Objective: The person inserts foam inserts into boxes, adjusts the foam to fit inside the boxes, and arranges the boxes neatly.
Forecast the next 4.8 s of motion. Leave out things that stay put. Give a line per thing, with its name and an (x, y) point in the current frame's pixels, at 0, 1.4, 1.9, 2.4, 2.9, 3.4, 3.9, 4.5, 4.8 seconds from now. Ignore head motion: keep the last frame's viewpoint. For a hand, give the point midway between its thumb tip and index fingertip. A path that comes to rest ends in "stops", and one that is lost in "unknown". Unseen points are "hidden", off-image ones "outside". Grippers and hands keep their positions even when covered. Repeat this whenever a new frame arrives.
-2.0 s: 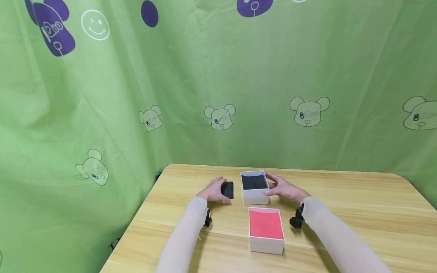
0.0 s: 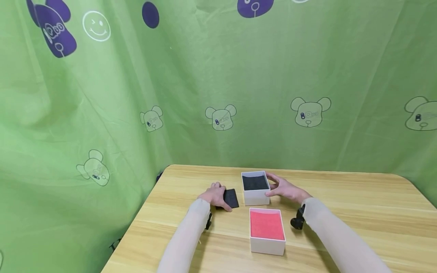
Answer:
black foam insert: (228, 198) (239, 175) (249, 175) (254, 178) (257, 180) stops
left hand: (239, 199) (250, 174) (260, 175) (264, 178) (268, 179) stops

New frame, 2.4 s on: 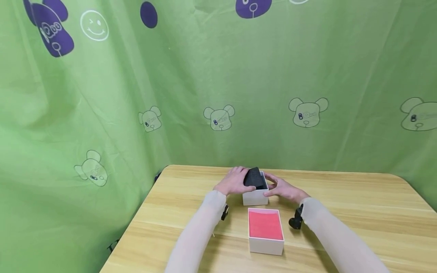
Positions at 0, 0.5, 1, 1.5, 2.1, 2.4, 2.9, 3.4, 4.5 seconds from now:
left hand: (263, 178) (267, 179) (267, 179) (267, 178) (269, 180) (270, 180) (271, 181) (264, 182) (257, 182)

